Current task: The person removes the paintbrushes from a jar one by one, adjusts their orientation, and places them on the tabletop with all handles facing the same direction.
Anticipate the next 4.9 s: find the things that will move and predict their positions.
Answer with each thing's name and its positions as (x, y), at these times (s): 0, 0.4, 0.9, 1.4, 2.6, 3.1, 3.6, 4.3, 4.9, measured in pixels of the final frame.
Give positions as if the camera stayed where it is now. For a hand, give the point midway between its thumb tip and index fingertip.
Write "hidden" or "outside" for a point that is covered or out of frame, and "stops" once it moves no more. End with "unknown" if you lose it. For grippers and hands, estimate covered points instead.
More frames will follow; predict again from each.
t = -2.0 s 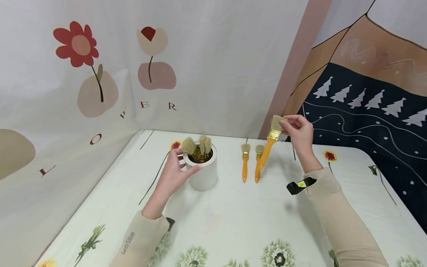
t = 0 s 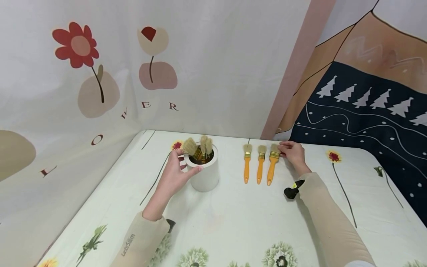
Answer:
right hand: (274, 145) (275, 144) (277, 141) (275, 138) (255, 137) (243, 140) (229, 143) (211, 144) (205, 145)

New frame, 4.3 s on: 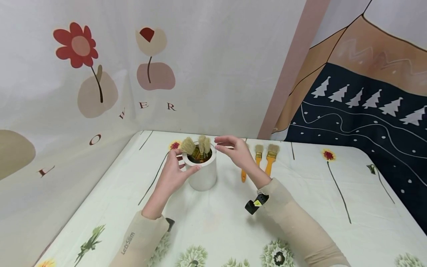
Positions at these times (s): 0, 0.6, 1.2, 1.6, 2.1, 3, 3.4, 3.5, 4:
narrow orange-handled paintbrush: (207, 148) (207, 148) (205, 146) (205, 146) (208, 147) (215, 135) (221, 130) (222, 129) (234, 125)
right hand: (209, 143) (203, 144) (197, 148) (197, 148) (201, 138) (217, 118) (225, 113) (227, 111) (240, 107)

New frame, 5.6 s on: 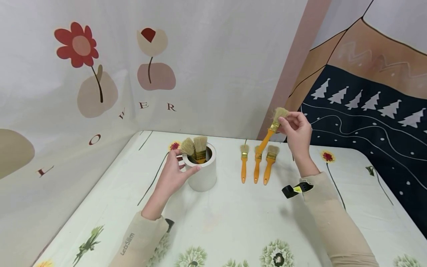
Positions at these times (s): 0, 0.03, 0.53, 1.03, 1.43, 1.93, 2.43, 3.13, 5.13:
narrow orange-handled paintbrush: (271, 133) (272, 133) (279, 136) (285, 144) (289, 148) (289, 154) (286, 159) (284, 163) (284, 170)
right hand: (277, 116) (278, 116) (286, 122) (289, 128) (291, 133) (291, 139) (287, 145) (285, 151) (276, 144)

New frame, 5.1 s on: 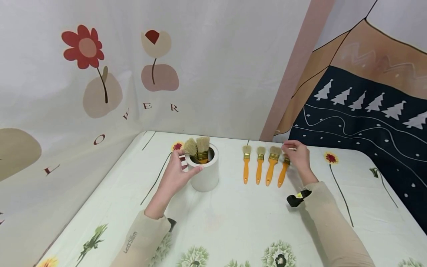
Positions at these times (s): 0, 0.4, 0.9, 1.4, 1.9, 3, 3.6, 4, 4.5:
right hand: (279, 145) (273, 145) (263, 143) (253, 142) (244, 141) (218, 139) (205, 138) (200, 140) (202, 141)

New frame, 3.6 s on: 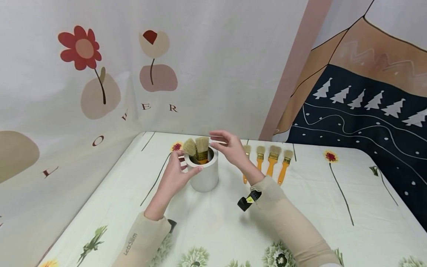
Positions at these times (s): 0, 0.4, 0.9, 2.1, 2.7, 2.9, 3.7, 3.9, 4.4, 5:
wide orange-handled paintbrush: (202, 153) (202, 153) (205, 153) (274, 131) (291, 152) (298, 153) (297, 164) stops
right hand: (204, 138) (199, 140) (201, 141) (281, 104) (302, 126) (305, 132) (301, 152) (301, 153) (301, 147) (283, 137)

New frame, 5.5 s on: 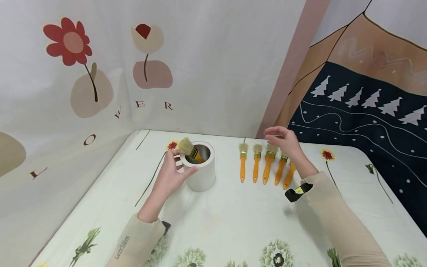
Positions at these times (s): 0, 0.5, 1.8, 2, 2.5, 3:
wide orange-handled paintbrush: (192, 152) (192, 152) (192, 153) (192, 152) (194, 145) (222, 124)
right hand: (261, 133) (230, 134) (183, 144) (186, 140) (195, 124) (229, 101)

